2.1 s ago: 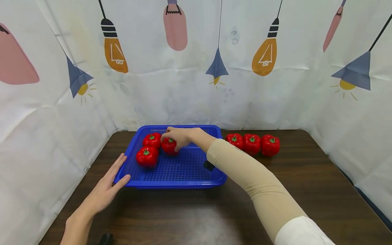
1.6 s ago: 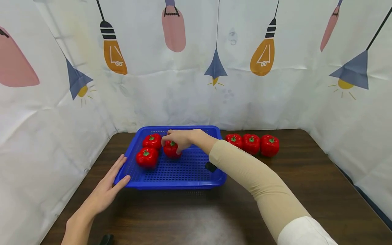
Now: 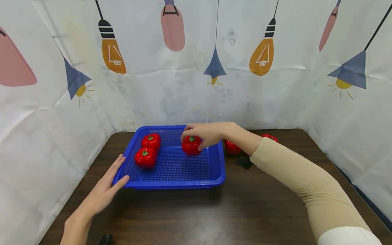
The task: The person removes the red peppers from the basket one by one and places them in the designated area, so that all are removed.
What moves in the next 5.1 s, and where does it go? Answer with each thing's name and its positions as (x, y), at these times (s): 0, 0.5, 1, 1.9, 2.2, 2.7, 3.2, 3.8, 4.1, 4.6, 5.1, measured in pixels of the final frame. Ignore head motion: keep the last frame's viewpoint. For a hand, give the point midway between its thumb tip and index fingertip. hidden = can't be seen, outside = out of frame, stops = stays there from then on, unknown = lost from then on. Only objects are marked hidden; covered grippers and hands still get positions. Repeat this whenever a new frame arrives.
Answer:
red bell pepper: (192, 145) (207, 138) (221, 135) (242, 144) (241, 151) (240, 155) (239, 158) (238, 158) stops
right hand: (184, 148) (201, 141) (215, 136) (238, 146) (237, 152) (236, 157) (234, 160) (233, 160) (233, 160) (232, 152) (219, 143)

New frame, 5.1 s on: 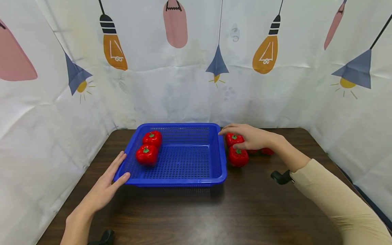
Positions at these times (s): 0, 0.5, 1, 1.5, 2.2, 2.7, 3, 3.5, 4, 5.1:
red bell pepper: (147, 154) (147, 154) (147, 154) (147, 154) (147, 154) (147, 156) (148, 156) (150, 157) (151, 159) (171, 158)
right hand: (221, 142) (198, 136) (179, 136) (160, 144) (142, 155) (140, 160) (140, 160) (141, 161) (141, 163) (163, 161)

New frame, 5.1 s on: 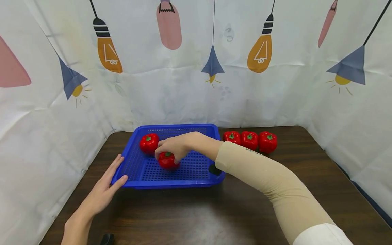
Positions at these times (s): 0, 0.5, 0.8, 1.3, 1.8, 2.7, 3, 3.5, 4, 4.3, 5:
red bell pepper: (168, 160) (179, 152) (187, 147) (205, 138) (223, 134) (253, 141) (255, 146) (256, 151) (255, 155) stops
right hand: (160, 163) (171, 154) (180, 149) (200, 139) (219, 135) (251, 140) (254, 146) (254, 153) (252, 158) stops

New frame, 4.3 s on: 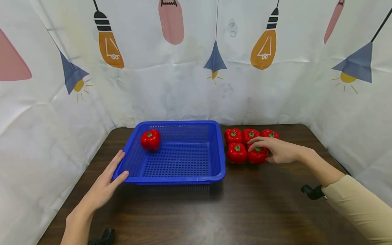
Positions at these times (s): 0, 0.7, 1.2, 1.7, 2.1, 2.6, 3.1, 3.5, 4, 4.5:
right hand: (255, 157) (254, 157) (251, 151) (230, 139) (210, 138) (189, 135) (170, 136) (155, 138) (146, 140) (141, 144)

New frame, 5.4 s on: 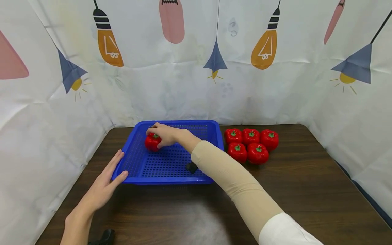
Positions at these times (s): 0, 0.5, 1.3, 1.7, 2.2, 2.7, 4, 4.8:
red bell pepper: (154, 142) (158, 146) (172, 154) (178, 155) (187, 149) (203, 141) (259, 133) (282, 141)
right hand: (144, 143) (150, 147) (163, 155) (169, 156) (178, 150) (195, 142) (256, 135) (280, 143)

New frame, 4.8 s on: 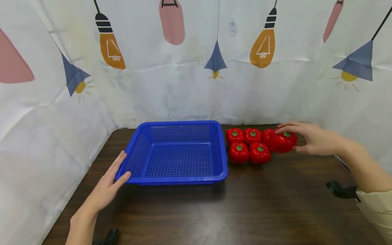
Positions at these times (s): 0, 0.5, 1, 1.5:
red bell pepper: (283, 140) (282, 149) (281, 151) (279, 153)
right hand: (281, 142) (281, 151) (279, 154) (277, 155)

